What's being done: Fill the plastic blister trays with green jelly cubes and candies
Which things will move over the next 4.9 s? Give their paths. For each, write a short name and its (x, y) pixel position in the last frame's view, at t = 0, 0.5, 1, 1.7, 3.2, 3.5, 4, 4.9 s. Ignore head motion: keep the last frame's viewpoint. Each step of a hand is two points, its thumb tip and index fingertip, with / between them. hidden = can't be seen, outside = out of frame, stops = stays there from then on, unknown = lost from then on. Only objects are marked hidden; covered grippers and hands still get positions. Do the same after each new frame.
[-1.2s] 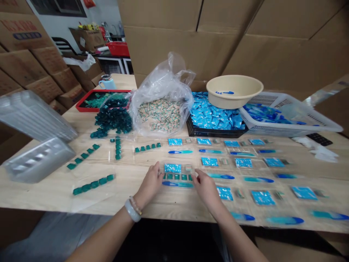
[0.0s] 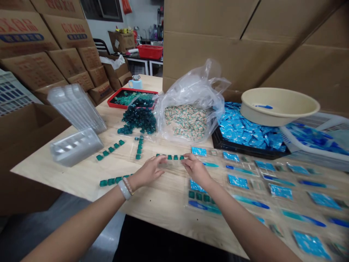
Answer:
strip of green jelly cubes: (172, 157) (189, 153) (207, 158) stops
strip of green jelly cubes: (115, 180) (115, 180) (115, 180) (115, 180) (242, 164) stops
strip of green jelly cubes: (140, 148) (140, 148) (140, 148) (140, 148) (140, 148) (139, 146) (142, 173) (197, 187)
left hand: (163, 169)/(168, 161) (181, 164)/(187, 159) (191, 142)/(188, 136) (129, 209)/(126, 182) (233, 168)/(233, 157) (154, 163)/(151, 161) (137, 202)/(138, 203) (180, 167)/(183, 172)
right hand: (184, 163)/(180, 163) (202, 156)/(198, 157) (221, 156)/(223, 156) (160, 196)/(155, 177) (259, 165)/(254, 165) (187, 162)/(183, 158) (156, 159)/(149, 156) (218, 178)/(215, 173)

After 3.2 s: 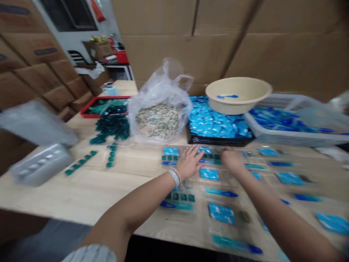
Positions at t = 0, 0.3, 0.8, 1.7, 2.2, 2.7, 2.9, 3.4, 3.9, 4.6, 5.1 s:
strip of green jelly cubes: (112, 155) (110, 156) (110, 184) (151, 190) (214, 183) (216, 187) stops
strip of green jelly cubes: (82, 162) (82, 162) (82, 162) (82, 162) (82, 162) (79, 164) (92, 176) (122, 196) (230, 229) (185, 213) (167, 207)
clear blister tray with blue packet: (179, 197) (179, 197) (179, 197) (179, 197) (179, 197) (179, 197) (179, 197) (179, 197) (179, 197) (182, 219) (165, 212)
clear blister tray with blue packet: (232, 226) (232, 226) (232, 226) (232, 226) (232, 226) (232, 226) (232, 226) (232, 226) (232, 226) (186, 211) (166, 205)
left hand: (196, 164)/(196, 153) (121, 171)/(119, 170) (97, 216)/(100, 217) (125, 175)/(131, 178) (204, 175)/(206, 172) (89, 173)/(87, 168) (81, 195)/(83, 196) (92, 224)/(100, 210) (220, 228)/(219, 206) (176, 211)/(170, 195) (157, 201)/(156, 194)
right hand: (223, 156)/(221, 157) (151, 165)/(149, 162) (122, 167)/(117, 165) (169, 178)/(170, 173) (229, 175)/(230, 174) (160, 177)/(160, 170) (105, 190)/(97, 178) (133, 204)/(134, 204) (260, 224)/(258, 224) (212, 218)/(211, 208) (187, 209)/(189, 198)

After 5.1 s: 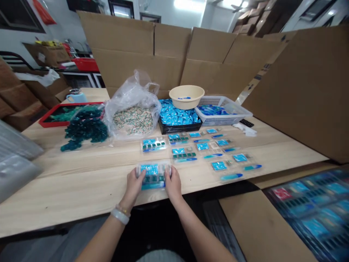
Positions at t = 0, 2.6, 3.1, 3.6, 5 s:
strip of green jelly cubes: (154, 179) (173, 132) (166, 141) (169, 155) (180, 142)
clear blister tray with blue packet: (154, 144) (154, 144) (154, 144) (154, 144) (175, 162)
clear blister tray with blue packet: (153, 176) (171, 137) (160, 143) (165, 162) (176, 148)
left hand: (146, 170)/(144, 169) (170, 127)/(169, 131) (160, 135)/(157, 141) (163, 150)/(156, 153) (173, 137)/(162, 139)
right hand: (168, 169)/(168, 166) (178, 128)/(181, 130) (172, 134)/(178, 132) (176, 152)/(180, 149) (185, 135)/(186, 136)

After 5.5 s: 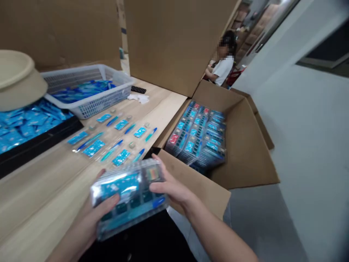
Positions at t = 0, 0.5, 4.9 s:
strip of green jelly cubes: (134, 202) (233, 164) hidden
clear blister tray with blue packet: (131, 195) (235, 162) hidden
left hand: (119, 187)/(106, 171) (230, 151)/(226, 148) unknown
right hand: (150, 188)/(153, 155) (245, 160)/(248, 158) outside

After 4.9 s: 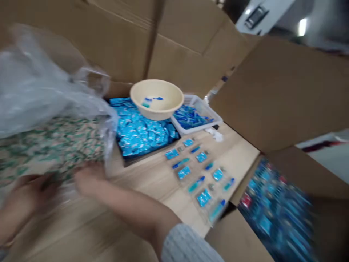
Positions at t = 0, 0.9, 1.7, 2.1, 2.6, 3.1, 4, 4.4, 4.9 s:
right hand: (82, 179)/(79, 177) (84, 173)/(78, 177) (66, 180)/(64, 183) (67, 169)/(66, 172) (54, 174)/(55, 177) (61, 177)/(57, 179) (59, 178)/(53, 179) (54, 178)/(52, 178) (57, 176)/(47, 177)

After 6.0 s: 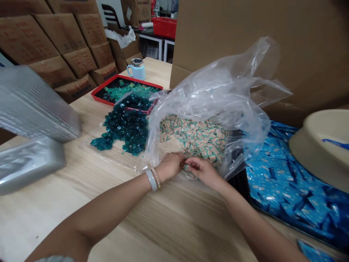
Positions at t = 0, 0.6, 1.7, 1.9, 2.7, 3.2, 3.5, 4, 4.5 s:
small beige and green candy packets: (184, 163) (176, 171) (190, 171) (275, 234) outside outside outside hidden hidden
left hand: (181, 166)/(183, 165) (173, 174)/(179, 170) (193, 176)/(188, 169) (283, 249)/(266, 228) outside outside outside outside (266, 198)/(293, 207)
right hand: (188, 167)/(185, 165) (180, 176)/(175, 171) (192, 173)/(190, 169) (283, 247)/(273, 238) outside outside outside outside unknown

